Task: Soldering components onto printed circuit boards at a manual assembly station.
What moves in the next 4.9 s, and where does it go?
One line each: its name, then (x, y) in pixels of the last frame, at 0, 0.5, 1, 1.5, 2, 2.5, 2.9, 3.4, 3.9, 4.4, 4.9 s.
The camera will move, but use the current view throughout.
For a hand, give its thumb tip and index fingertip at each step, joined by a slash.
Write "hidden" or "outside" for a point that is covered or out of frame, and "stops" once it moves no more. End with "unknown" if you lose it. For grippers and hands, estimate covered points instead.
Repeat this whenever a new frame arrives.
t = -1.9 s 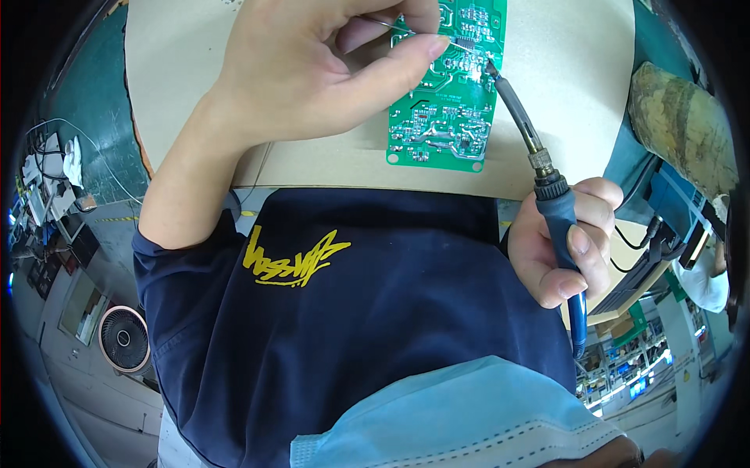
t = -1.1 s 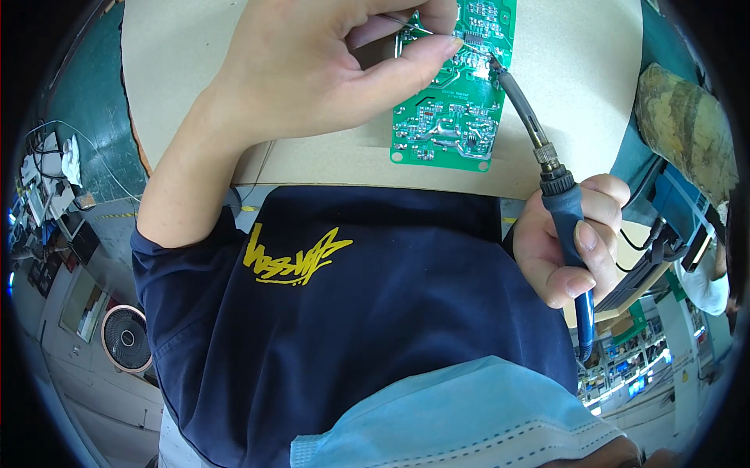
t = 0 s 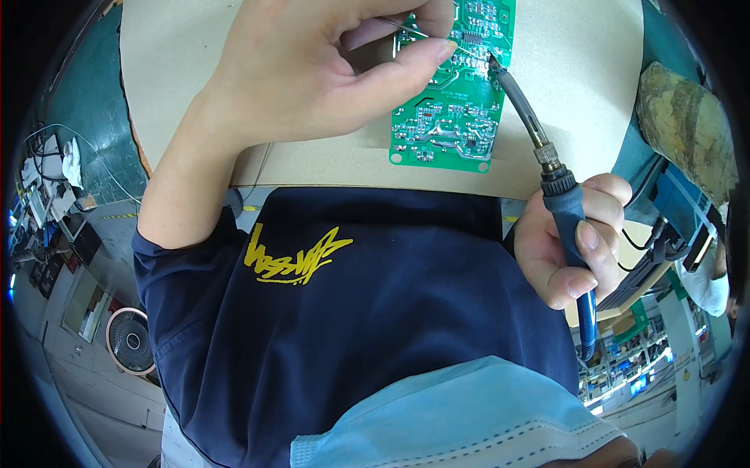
blue soldering iron: (561, 192) (568, 196) (563, 215) (559, 201) (598, 200) (615, 57) (656, 96) (647, 96) (640, 87) (610, 71) (613, 59)
solder wire: (404, 27) (406, 24) (398, 21) (411, 25) (402, 14) (59, 166) (32, 205) hidden hidden hidden hidden
green circuit board: (454, 77) (454, 78) (452, 76) (453, 77) (454, 77) (445, 33) (453, 36) hidden hidden hidden hidden
left hand: (406, 44)/(420, 30) (404, 42)/(417, 32) (394, 39)/(405, 31) (405, 40)/(413, 36) (396, 29)/(402, 20) (449, 22)/outside (449, 85)/(374, 6) unknown
right hand: (573, 304)/(582, 235) (578, 308)/(590, 242) (567, 328)/(580, 264) (564, 322)/(572, 254) (598, 324)/(613, 263) (535, 150)/(589, 69) (609, 153)/(649, 103) (596, 156)/(651, 120) (599, 151)/(649, 112) (578, 120)/(598, 72) (576, 107)/(610, 63)

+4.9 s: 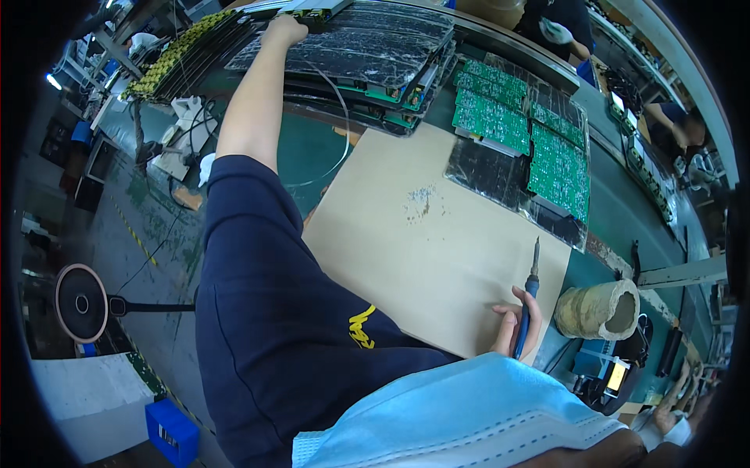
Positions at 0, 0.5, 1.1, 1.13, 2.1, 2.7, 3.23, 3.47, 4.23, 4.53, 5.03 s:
blue soldering iron: (531, 290) (526, 292) (525, 287) (524, 287) (521, 261) (517, 249) (449, 245) (448, 246) stops
solder wire: (342, 103) (319, 88) (329, 93) (327, 95) (378, 348) (315, 264) (342, 227) stops
green circuit board: (312, 9) (300, 10) (305, 18) (300, 17) (479, 285) (465, 281) stops
left hand: (303, 25)/(288, 26) (315, 23)/(294, 13) (323, 26)/(304, 28) (320, 25)/(306, 30) (451, 318)/(449, 326) (425, 166)/(418, 165) (414, 172)/(407, 174) (415, 192)/(408, 193) (415, 200)/(409, 198) (415, 199)/(409, 198) (416, 190)/(410, 192)
right hand: (512, 315)/(529, 292) (505, 320)/(521, 298) (508, 316)/(524, 292) (508, 316)/(523, 292) (475, 295)/(513, 265) (538, 265)/(532, 242) (452, 263)/(461, 244) (448, 265)/(457, 246) unknown

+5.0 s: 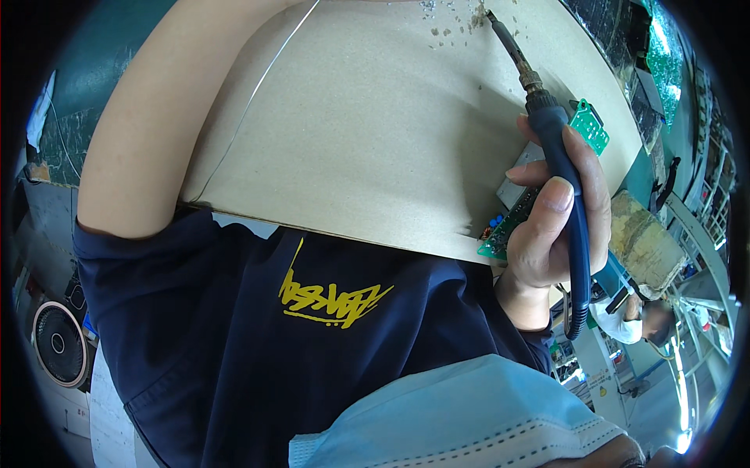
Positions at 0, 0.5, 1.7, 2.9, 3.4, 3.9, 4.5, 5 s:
blue soldering iron: (547, 119) (566, 133) (557, 283) (555, 278) (557, 280) (558, 281) (557, 289) (563, 296)
solder wire: (281, 49) (283, 41) (577, 198) (554, 178) (559, 182) (521, 205) (454, 244) (449, 242)
green circuit board: (541, 181) (546, 182) (547, 221) (529, 207) (535, 214) (539, 217) (545, 221) (545, 223)
left hand: outside outside (568, 222)/(568, 217) (540, 179)/(547, 182) (544, 187)/(552, 190) unknown
right hand: (548, 173)/(565, 129) (568, 195)/(581, 142) (553, 330)/(563, 299) (551, 326)/(562, 294) (554, 328)/(562, 295) (553, 329)/(562, 298) (547, 341)/(559, 314) (550, 344)/(566, 319)

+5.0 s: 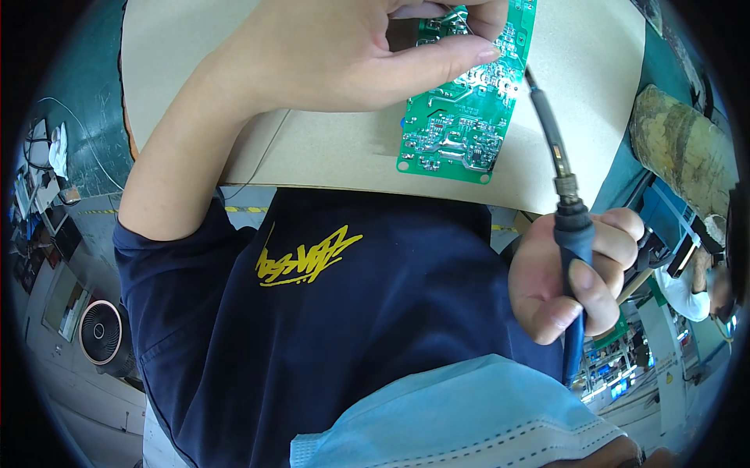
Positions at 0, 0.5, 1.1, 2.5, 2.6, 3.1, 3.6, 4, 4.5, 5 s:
blue soldering iron: (573, 229) (633, 97) (659, 135) (630, 93) (628, 88) (606, 71) (629, 57) (605, 76) (597, 66) (637, 97)
solder wire: (272, 143) (55, 163) hidden hidden hidden hidden hidden hidden hidden hidden
green circuit board: (468, 90) (492, 76) (526, 28) hidden hidden hidden hidden hidden hidden hidden
left hand: (486, 56)/(474, 48) outside (439, 55)/outside unknown
right hand: (561, 317)/(582, 270) (586, 177)/(622, 84) (614, 195)/(652, 141) (619, 159)/(628, 93) (616, 152)/(626, 90) (577, 122)/(595, 75) (580, 128)/(604, 89) (571, 112)/(587, 77) (563, 109)/(577, 74) (574, 128)/(621, 91)

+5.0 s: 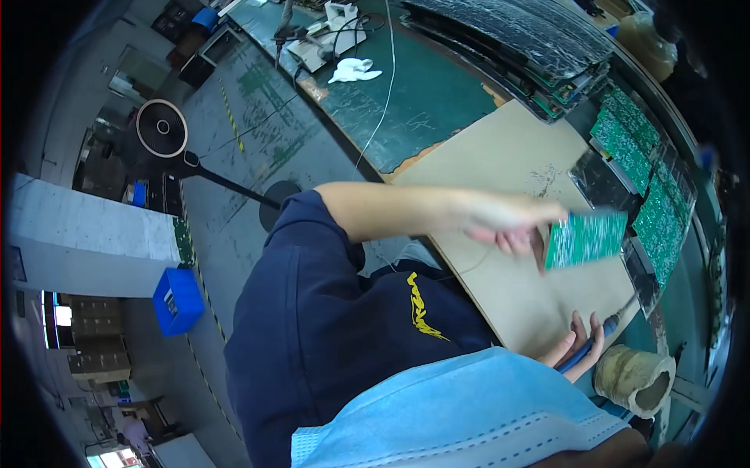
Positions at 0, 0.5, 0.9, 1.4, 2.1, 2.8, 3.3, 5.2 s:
blue soldering iron: (607, 328) (594, 306) (603, 298) (573, 235) (567, 230) (567, 229) (593, 298) hidden
solder wire: (393, 70) (407, 89) (469, 168) (470, 170) (471, 172) (470, 173) (476, 179) (529, 275)
green circuit board: (584, 239) (565, 285) (568, 284) (561, 270) (559, 268) (559, 267) (571, 275) (568, 304)
left hand: (565, 215)/(559, 254) (524, 273)/(531, 269) (554, 157)/(552, 159) (545, 170)/(544, 170) (540, 176)/(538, 173) (544, 175)/(540, 173) (551, 178)/(548, 175) (572, 308)/(576, 302)
right hand: (573, 335)/(602, 327) (550, 309)/(585, 298) (602, 323)/(618, 304) (582, 247)/(585, 242) (568, 244)/(575, 237) (566, 243)/(573, 236) (588, 324)/(606, 305) unknown

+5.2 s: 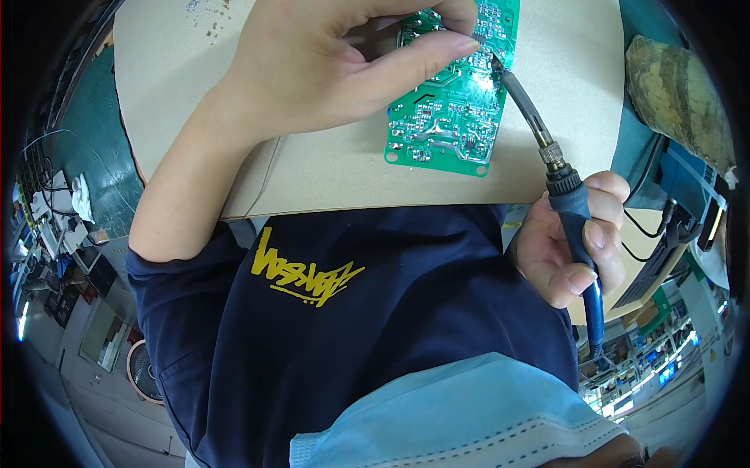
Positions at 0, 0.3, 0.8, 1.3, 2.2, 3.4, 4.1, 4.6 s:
blue soldering iron: hidden (567, 194) (575, 201) (575, 222) (590, 210) (648, 86) (632, 73) (632, 65)
solder wire: (270, 170) (264, 172) (265, 170) (262, 171) (249, 174) hidden hidden outside
green circuit board: (454, 84) (449, 83) (450, 83) (446, 81) (421, 78) hidden hidden hidden
left hand: (485, 70)/(476, 48) (481, 65)/(472, 46) (464, 53)/(467, 37) (420, 37)/(428, 21) (456, 29)/(455, 16) unknown

